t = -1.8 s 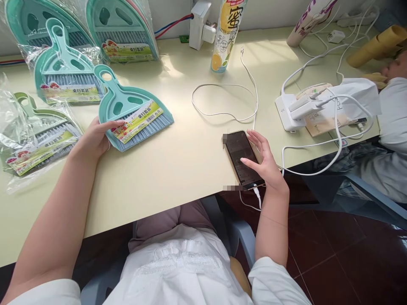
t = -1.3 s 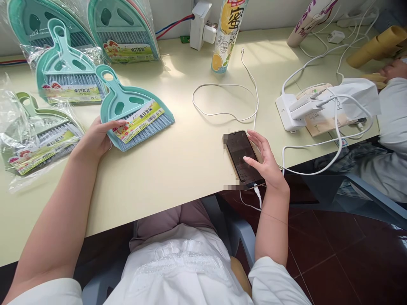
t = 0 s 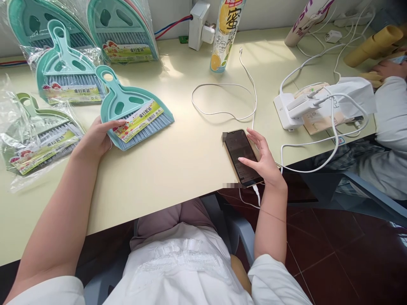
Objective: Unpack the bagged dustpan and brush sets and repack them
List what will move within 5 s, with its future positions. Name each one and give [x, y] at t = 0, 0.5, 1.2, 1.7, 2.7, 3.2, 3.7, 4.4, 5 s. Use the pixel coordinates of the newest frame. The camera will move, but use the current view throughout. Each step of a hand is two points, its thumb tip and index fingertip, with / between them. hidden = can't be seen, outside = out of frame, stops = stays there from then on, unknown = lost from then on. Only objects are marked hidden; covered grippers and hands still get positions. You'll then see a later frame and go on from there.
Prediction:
right hand: [241, 158]/[249, 130] [247, 152]/[250, 130] [246, 151]/[250, 130] [246, 152]/[249, 130] [248, 137]/[237, 133] [267, 143]/[249, 144] [260, 144]/[244, 147] [254, 147]/[243, 153] [257, 146]/[245, 148]

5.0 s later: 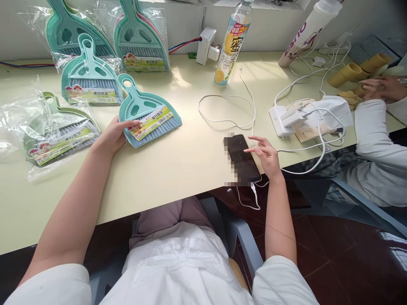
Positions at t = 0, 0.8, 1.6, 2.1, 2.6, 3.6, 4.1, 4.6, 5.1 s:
teal dustpan and brush set: [148, 116] [148, 116] [148, 115] [148, 115] [148, 115] [148, 117] [147, 118] [131, 112] [138, 112]
left hand: [142, 123]/[140, 114] [141, 123]/[140, 113] [142, 124]/[140, 113] [141, 124]/[138, 110] [142, 124]/[139, 112] [134, 120]/[140, 114] [137, 126]/[138, 114] [123, 120]/[121, 107] [126, 124]/[127, 109]
right hand: [255, 147]/[245, 150] [256, 147]/[247, 147] [257, 147]/[247, 150] [257, 147]/[246, 153] [254, 148]/[244, 154] [249, 181]/[255, 147] [248, 151]/[252, 135] [149, 123]/[159, 116] [146, 122]/[149, 116]

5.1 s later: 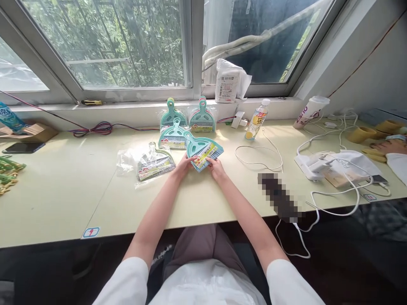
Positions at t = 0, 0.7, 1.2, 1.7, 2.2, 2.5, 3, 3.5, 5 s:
clear plastic bag: [130, 158] [130, 158] [155, 152] [164, 154] [163, 150] [169, 145] [178, 140] [178, 133] [199, 144]
left hand: [198, 158]/[197, 150] [162, 152]/[158, 144] [166, 154]/[174, 154] [179, 158]/[179, 150] [172, 158]/[179, 151] [173, 158]/[181, 155] [184, 153]/[190, 149] [180, 145]/[182, 142] [195, 157]/[198, 154]

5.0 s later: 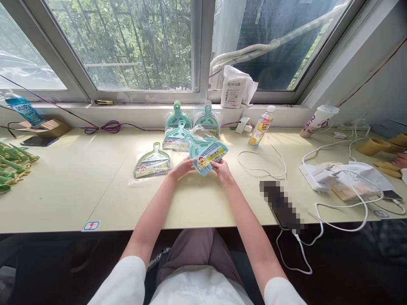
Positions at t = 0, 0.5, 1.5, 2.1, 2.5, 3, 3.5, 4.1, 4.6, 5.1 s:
teal dustpan and brush set: [207, 153] [209, 153] [211, 149] [200, 149] [200, 153] [203, 157] [213, 151] [209, 149] [210, 132] [205, 125]
clear plastic bag: [202, 147] [206, 149] [211, 149] [200, 153] [200, 156] [203, 159] [213, 151] [209, 150] [210, 132] [205, 125]
left hand: [196, 159]/[200, 156] [201, 160]/[204, 158] [211, 165]/[215, 160] [192, 155]/[193, 152] [190, 157]/[192, 154] [195, 162]/[200, 162] [204, 173]/[196, 146] [195, 155]/[192, 148] [190, 154]/[188, 150] [190, 156]/[192, 154]
right hand: [210, 161]/[211, 157] [212, 161]/[216, 154] [212, 158]/[217, 153] [216, 157]/[212, 156] [216, 157]/[214, 157] [215, 160]/[220, 152] [223, 158]/[229, 154] [218, 159]/[220, 157] [219, 143]/[220, 142] [210, 132]/[216, 131]

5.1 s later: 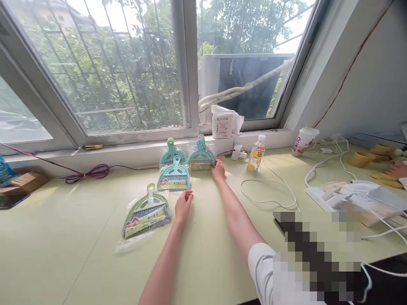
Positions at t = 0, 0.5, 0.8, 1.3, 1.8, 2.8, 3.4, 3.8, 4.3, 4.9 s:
right hand: [208, 165]/[214, 163] [226, 171]/[225, 166] [290, 204]/[281, 204] [318, 221]/[303, 227] [327, 224]/[302, 221] [317, 226]/[308, 237] [337, 256]/[328, 229] [335, 274]/[322, 232] unknown

